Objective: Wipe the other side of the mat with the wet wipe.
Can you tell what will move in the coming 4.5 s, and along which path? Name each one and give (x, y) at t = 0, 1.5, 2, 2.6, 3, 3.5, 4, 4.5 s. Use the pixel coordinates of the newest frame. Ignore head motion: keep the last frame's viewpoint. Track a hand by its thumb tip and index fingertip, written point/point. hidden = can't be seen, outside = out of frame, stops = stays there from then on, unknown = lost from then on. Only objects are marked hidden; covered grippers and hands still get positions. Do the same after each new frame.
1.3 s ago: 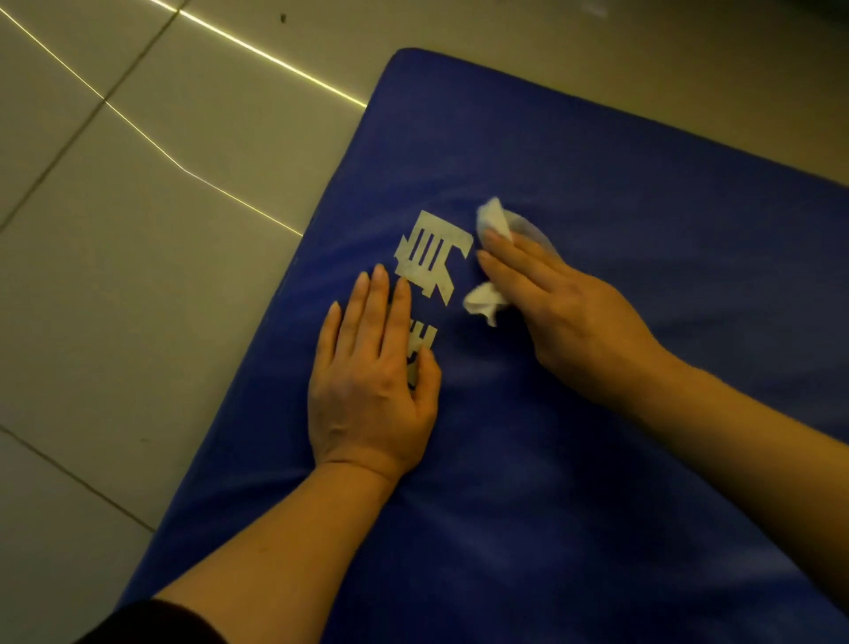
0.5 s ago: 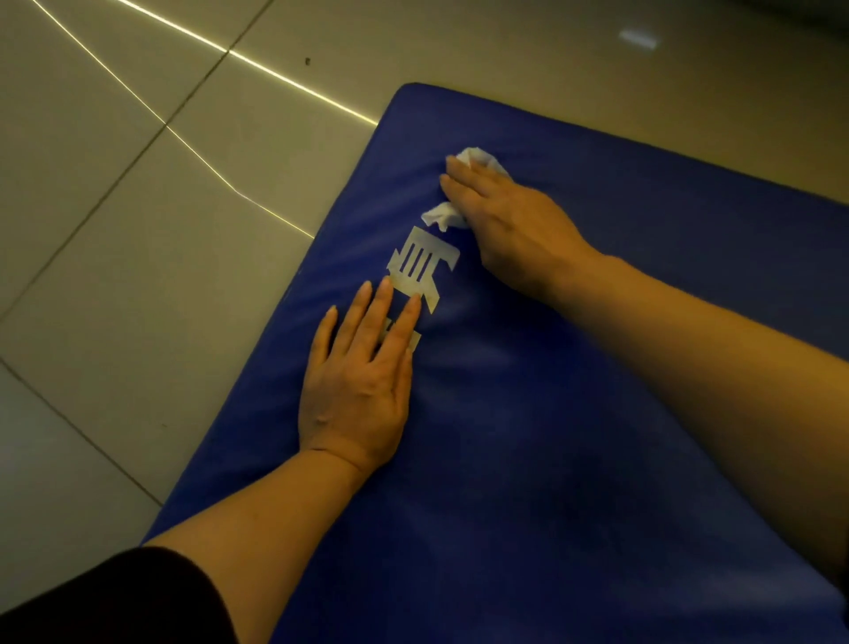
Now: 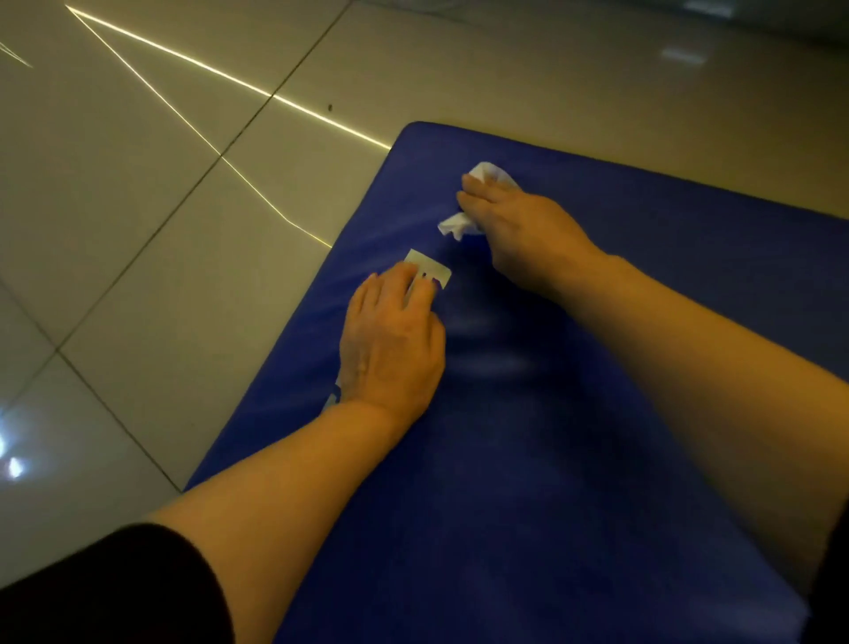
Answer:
white wet wipe: (478, 198) (553, 165) (553, 208) (562, 278) (514, 285) (528, 329) (510, 358) (506, 391)
left hand: (425, 309)/(425, 290) (480, 271)/(467, 226) (480, 269)/(466, 224) (474, 272)/(449, 224) (443, 342)/(433, 268) (426, 429)/(394, 333) stops
right hand: (488, 229)/(462, 203) (574, 202)/(544, 157) (574, 255)/(533, 207) (575, 322)/(535, 271) (528, 332)/(491, 283) (549, 380)/(505, 324) (537, 410)/(503, 371) (519, 453)/(497, 402)

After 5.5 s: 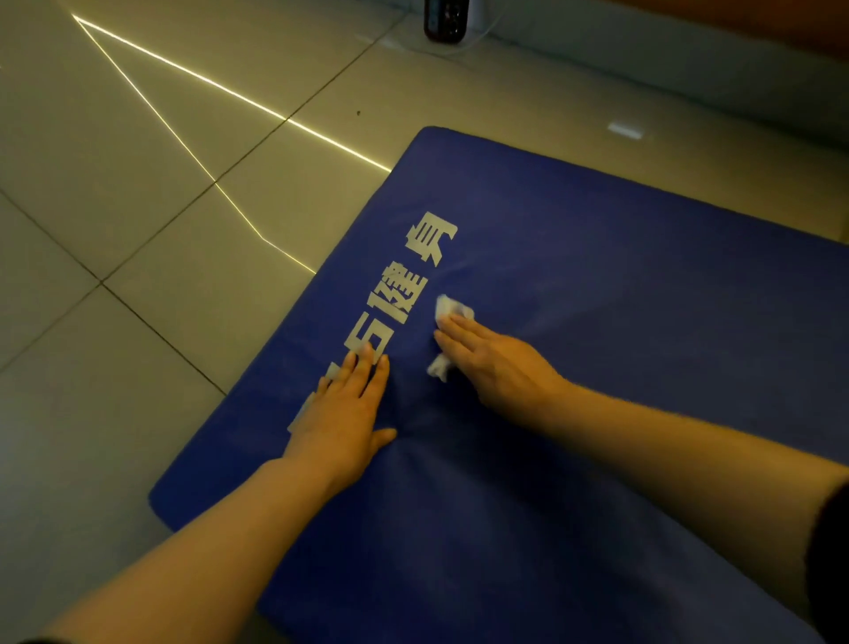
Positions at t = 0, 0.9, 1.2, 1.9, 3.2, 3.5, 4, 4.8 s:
white wet wipe: (450, 329) (436, 390) (410, 379) (391, 417) (358, 485) (345, 515) (331, 555) (281, 552)
left hand: (398, 423)/(383, 344) (398, 420)/(379, 341) (370, 445)/(355, 360) (331, 505)/(316, 412) (335, 500)/(324, 409) (314, 514)/(305, 428) (277, 559)/(264, 470) (250, 577)/(232, 496)
right hand: (457, 356)/(428, 314) (459, 437)/(424, 388) (431, 424)/(392, 373) (401, 454)/(366, 397) (359, 560)/(334, 471) (345, 600)/(319, 502) (328, 634)/(308, 539) (291, 585)/(240, 536)

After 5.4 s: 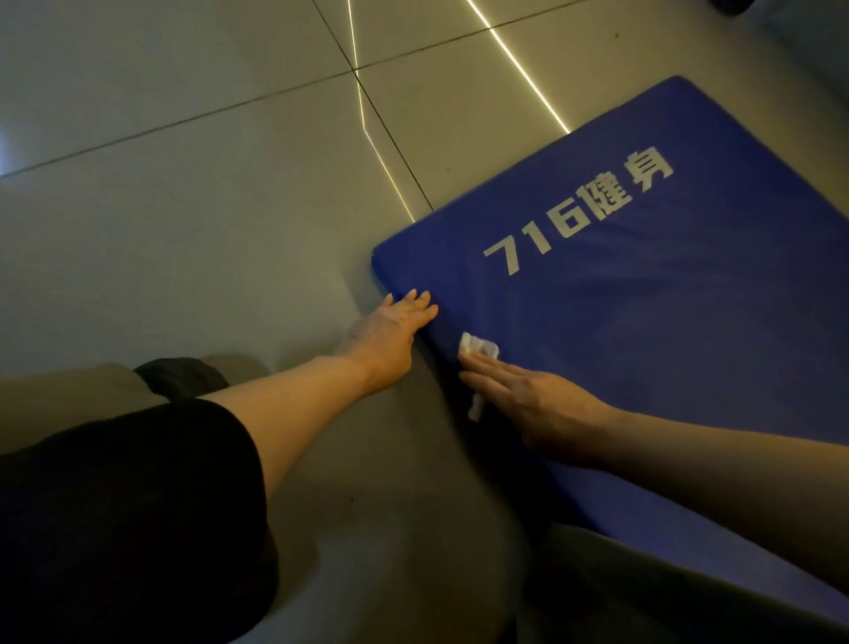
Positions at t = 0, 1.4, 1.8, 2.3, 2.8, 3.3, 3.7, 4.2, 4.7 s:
white wet wipe: (478, 365) (555, 409) (551, 369) (554, 347) (572, 332) (596, 308) (610, 287) (642, 276) (638, 261)
left hand: (404, 325)/(434, 287) (493, 355)/(493, 324) (519, 354)/(503, 305) (543, 350)/(521, 294) (558, 371)/(563, 274) (557, 370)/(574, 271) (553, 376)/(590, 273) (603, 315)/(591, 275) (593, 310)/(593, 273)
right hand: (502, 407)/(450, 364) (568, 408)/(566, 402) (566, 368)/(561, 360) (567, 349)/(547, 333) (592, 346)/(587, 340) (615, 334)/(610, 323) (617, 294)/(617, 286) (657, 286)/(653, 279) (646, 267)/(649, 269)

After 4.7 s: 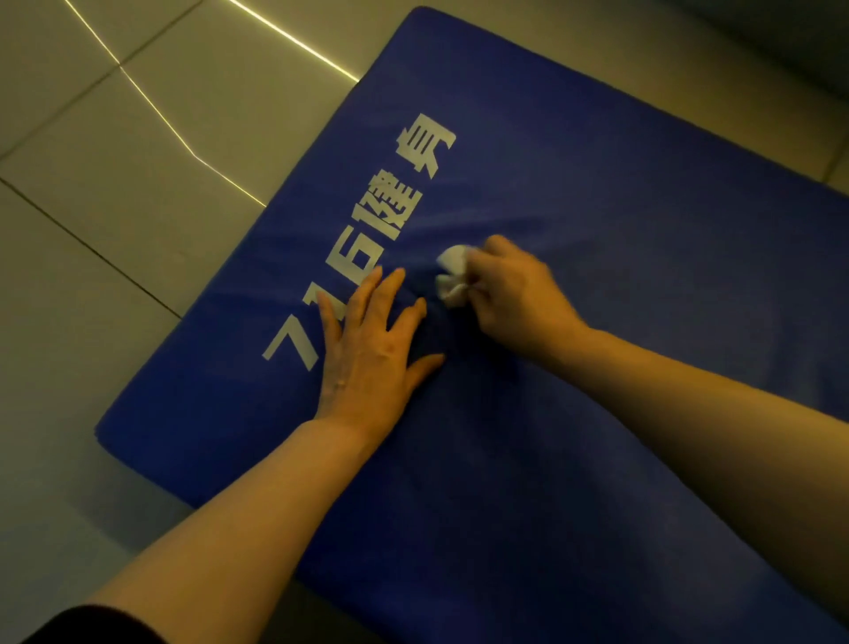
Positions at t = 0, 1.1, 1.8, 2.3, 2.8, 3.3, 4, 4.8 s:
white wet wipe: (456, 275) (557, 170) (503, 142) (507, 120) (514, 106) (569, 89) (550, 47) (625, 113)
left hand: (435, 357)/(417, 308) (447, 359)/(443, 211) (459, 349)/(451, 205) (480, 142)/(482, 98) (490, 142)/(481, 105) (487, 145)/(480, 109) (483, 151)/(489, 116) (488, 151)/(491, 117)
right hand: (468, 280)/(474, 278) (555, 166)/(566, 169) (500, 151)/(504, 140) (507, 127)/(513, 110) (515, 112)/(523, 103) (571, 98)/(587, 76) (558, 50)/(554, 49) (627, 124)/(635, 119)

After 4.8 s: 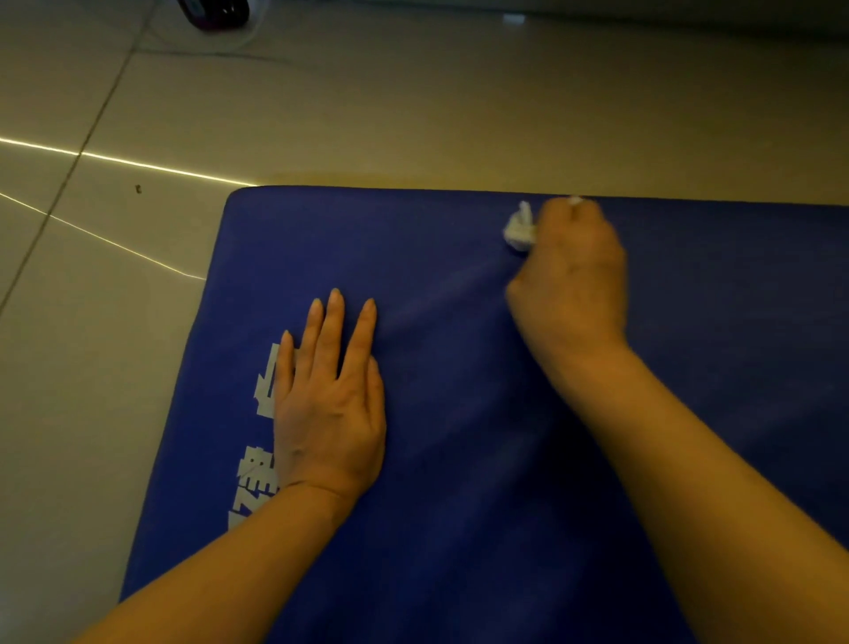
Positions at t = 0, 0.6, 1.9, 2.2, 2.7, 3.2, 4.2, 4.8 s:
white wet wipe: (529, 226) (431, 273) (452, 383) (514, 421) (483, 511) (456, 554) (404, 611) outside
left hand: (370, 357)/(359, 303) (368, 358)/(357, 303) (415, 535)/(395, 440) (421, 594)/(373, 531) (420, 606)/(382, 526) outside outside/(355, 639) outside
right hand: (536, 241)/(545, 227) (423, 357)/(439, 310) (471, 429)/(463, 411) (524, 452)/(526, 404) (502, 528)/(504, 522) (475, 568)/(473, 553) (430, 619)/(432, 622) outside

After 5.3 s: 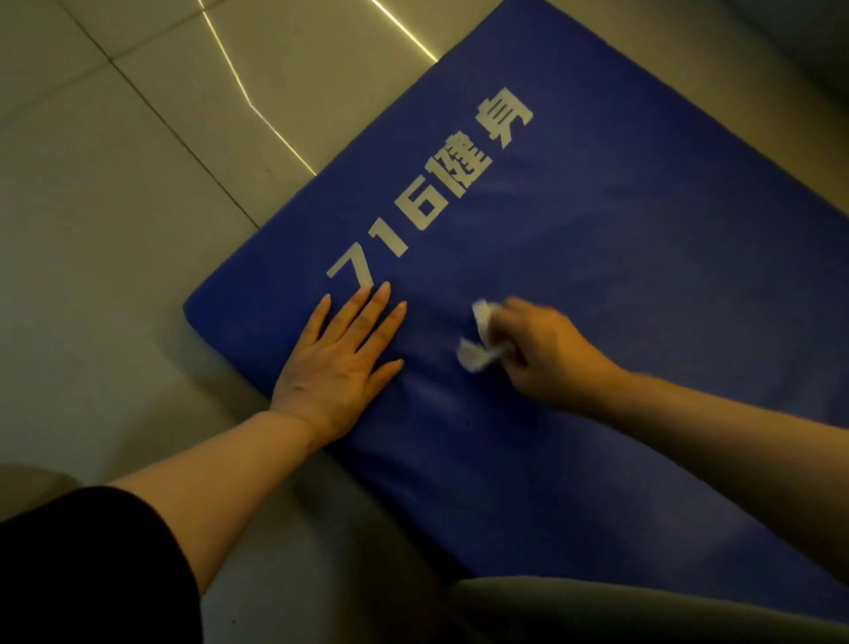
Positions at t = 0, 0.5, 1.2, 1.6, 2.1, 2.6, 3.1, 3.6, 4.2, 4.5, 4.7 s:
white wet wipe: (483, 339) (462, 362) (402, 358) (376, 385) (326, 437) (353, 477) (429, 501) (473, 453) (570, 393) (505, 364) (540, 351)
left hand: (397, 358)/(396, 301) (396, 359)/(395, 296) (351, 390)/(360, 334) (340, 402)/(346, 344) (310, 407)/(326, 353) (338, 424)/(344, 365) (402, 421)/(413, 363) (416, 396)/(427, 342) (448, 367)/(444, 351) (443, 369)/(448, 350) (460, 365)/(464, 309)
right hand: (501, 348)/(496, 342) (476, 371)/(473, 366) (401, 362)/(413, 355) (357, 393)/(390, 391) (313, 443)/(324, 434) (343, 487)/(356, 475) (424, 516)/(448, 508) (493, 463)/(494, 468) (587, 396)/(591, 391) (508, 363)/(522, 370) (557, 355)/(564, 351)

